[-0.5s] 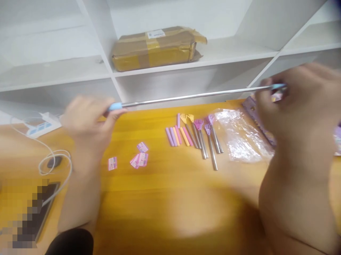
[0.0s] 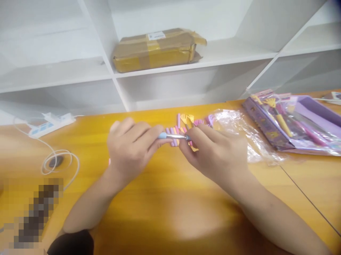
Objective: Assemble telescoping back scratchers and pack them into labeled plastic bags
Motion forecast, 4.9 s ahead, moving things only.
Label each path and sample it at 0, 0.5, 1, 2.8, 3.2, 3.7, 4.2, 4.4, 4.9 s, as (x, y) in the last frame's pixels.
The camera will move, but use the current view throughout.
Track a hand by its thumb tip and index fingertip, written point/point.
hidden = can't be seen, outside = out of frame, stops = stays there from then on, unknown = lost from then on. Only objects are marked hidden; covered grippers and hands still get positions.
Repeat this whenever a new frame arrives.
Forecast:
blue telescoping back scratcher: (170, 136) (169, 134) (174, 135) (207, 97) (204, 98) (202, 99) (162, 130) (164, 137) (150, 148)
left hand: (170, 140)/(160, 133) (169, 137)/(159, 133) (165, 138)/(170, 134) (83, 101)/(72, 110) (73, 102)/(67, 111) (70, 101)/(61, 119) (130, 124)/(125, 135) (153, 139)/(144, 147) (157, 158)/(152, 166)
right hand: (187, 133)/(195, 144) (184, 138)/(193, 144) (187, 135)/(187, 138) unknown

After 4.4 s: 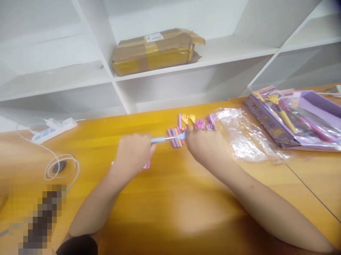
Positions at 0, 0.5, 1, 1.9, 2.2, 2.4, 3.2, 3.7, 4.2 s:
blue telescoping back scratcher: (165, 139) (152, 150) (162, 157) (162, 158) (162, 159) (162, 158) (159, 164) (180, 177) (185, 167)
clear plastic bag: hidden hidden hidden (243, 133) (243, 135) (243, 135) (185, 152) (175, 181) (153, 154)
left hand: (154, 142)/(145, 150) (160, 161)/(154, 168) (161, 167)/(155, 175) (162, 167)/(155, 174) (162, 167)/(156, 174) (162, 167)/(156, 174) (163, 176)/(171, 184) (180, 189)/(183, 188) (163, 164)/(161, 165)
right hand: (192, 136)/(192, 139) (243, 132)/(244, 128) (268, 135)/(270, 136) (255, 137)/(258, 138) (248, 141)/(259, 143) (256, 142)/(261, 143) (193, 160)/(193, 152) (180, 182)/(172, 181) (190, 170)/(182, 177)

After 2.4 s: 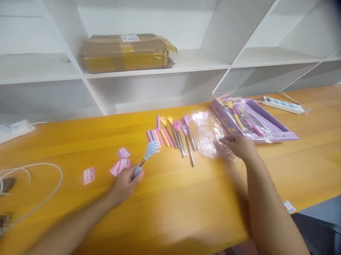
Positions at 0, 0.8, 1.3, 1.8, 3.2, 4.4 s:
blue telescoping back scratcher: (142, 162) (138, 169) (159, 180) (164, 169) (161, 175) (162, 176)
clear plastic bag: (212, 135) (163, 154) (155, 184) (132, 159) (136, 150) (138, 151)
left hand: (142, 172)/(136, 179) (142, 181)/(151, 188) (159, 191)/(163, 190) (143, 168)/(141, 170) (144, 168)/(140, 154) (143, 170)/(141, 157)
right hand: (220, 140)/(224, 142) (170, 161)/(171, 154) (159, 185)/(152, 184) (168, 171)/(161, 179) (163, 180)/(156, 180) (163, 178)/(154, 178)

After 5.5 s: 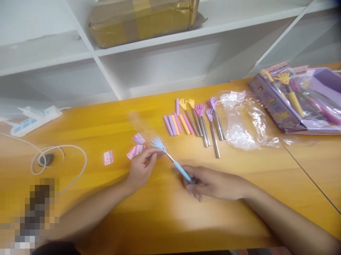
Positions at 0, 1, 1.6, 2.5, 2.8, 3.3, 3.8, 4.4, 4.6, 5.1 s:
blue telescoping back scratcher: (174, 162) (168, 157) (166, 158) (166, 154) (165, 155) (164, 153) (165, 152) (161, 154) stops
clear plastic bag: (149, 137) (151, 144) (154, 150) (164, 157) (162, 157) (161, 155) (162, 152) (161, 154) (161, 155) (162, 157)
left hand: (156, 156)/(161, 152) (165, 164)/(168, 164) (167, 180)/(178, 180) (171, 191)/(183, 197) (173, 192)/(184, 198) (172, 192)/(182, 194) (173, 192)/(175, 201) (167, 163)/(170, 165) (166, 162)/(169, 161) (172, 169)/(171, 165)
right hand: (187, 190)/(174, 177) (188, 184)/(177, 175) (184, 190)/(185, 182) (183, 181)/(185, 178) (181, 180)/(181, 172) (182, 174)/(179, 171) (186, 171)/(183, 169) (181, 205)/(176, 186) (183, 189)/(174, 185) (182, 194)/(177, 192)

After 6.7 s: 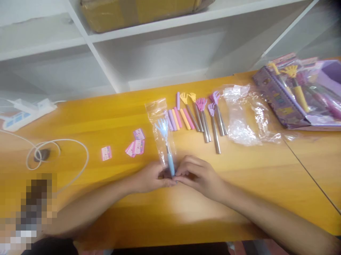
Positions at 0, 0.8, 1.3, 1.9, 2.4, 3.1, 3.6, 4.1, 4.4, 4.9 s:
blue telescoping back scratcher: (169, 152) (167, 160) (172, 160) (167, 190) (165, 192) (163, 189) (159, 181) (166, 199) (167, 202) (170, 205)
clear plastic bag: (164, 142) (162, 148) (168, 152) (168, 184) (168, 185) (164, 184) (160, 176) (164, 191) (165, 196) (168, 200)
pink label card: hidden hidden hidden hidden (142, 144) (171, 142) (188, 145) (170, 158) (170, 164) (170, 164)
left hand: (178, 184)/(177, 178) (177, 186)/(179, 190) (175, 177)/(178, 172) (172, 189)/(172, 188) (171, 190)/(174, 189) (170, 181)/(167, 186) (161, 154)/(167, 154) (161, 153)/(166, 155) (165, 159)/(170, 151) (166, 163)/(164, 142)
right hand: (176, 178)/(179, 176) (177, 184)/(177, 190) (184, 183)/(186, 192) (154, 150)/(150, 146) (138, 150)/(140, 141) (172, 140)/(173, 145) (190, 146)/(192, 147) (176, 159)/(176, 161) (174, 168)/(172, 166) (174, 168)/(172, 167)

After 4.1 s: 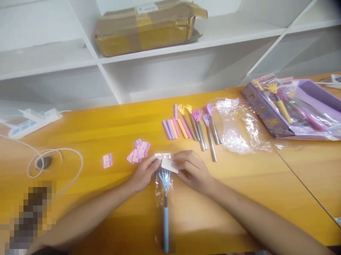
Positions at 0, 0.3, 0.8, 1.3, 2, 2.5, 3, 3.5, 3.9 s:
blue telescoping back scratcher: (166, 206) (167, 209) (170, 212) (171, 213) (169, 217) (168, 221) (169, 218) stops
clear plastic bag: (164, 198) (165, 203) (168, 207) (170, 207) (169, 209) (167, 214) (168, 210) stops
pink label card: (169, 165) (170, 172) (170, 171) (173, 166) (181, 153) (183, 156) (170, 159) (167, 165) (167, 167)
left hand: (161, 161)/(166, 162) (165, 166)/(170, 158) (165, 171)/(164, 151) (166, 172)/(164, 149) (168, 174)/(177, 177) (162, 165)/(166, 168) (159, 157)/(170, 164) (155, 154)/(172, 161) (155, 155)/(172, 160)
right hand: (175, 166)/(175, 168) (173, 175)/(171, 173) (173, 175)/(171, 174) (175, 168)/(179, 170) (181, 157)/(183, 159) (188, 158)/(184, 167) (176, 161)/(175, 157) (176, 166)/(169, 161) (175, 167)/(168, 163)

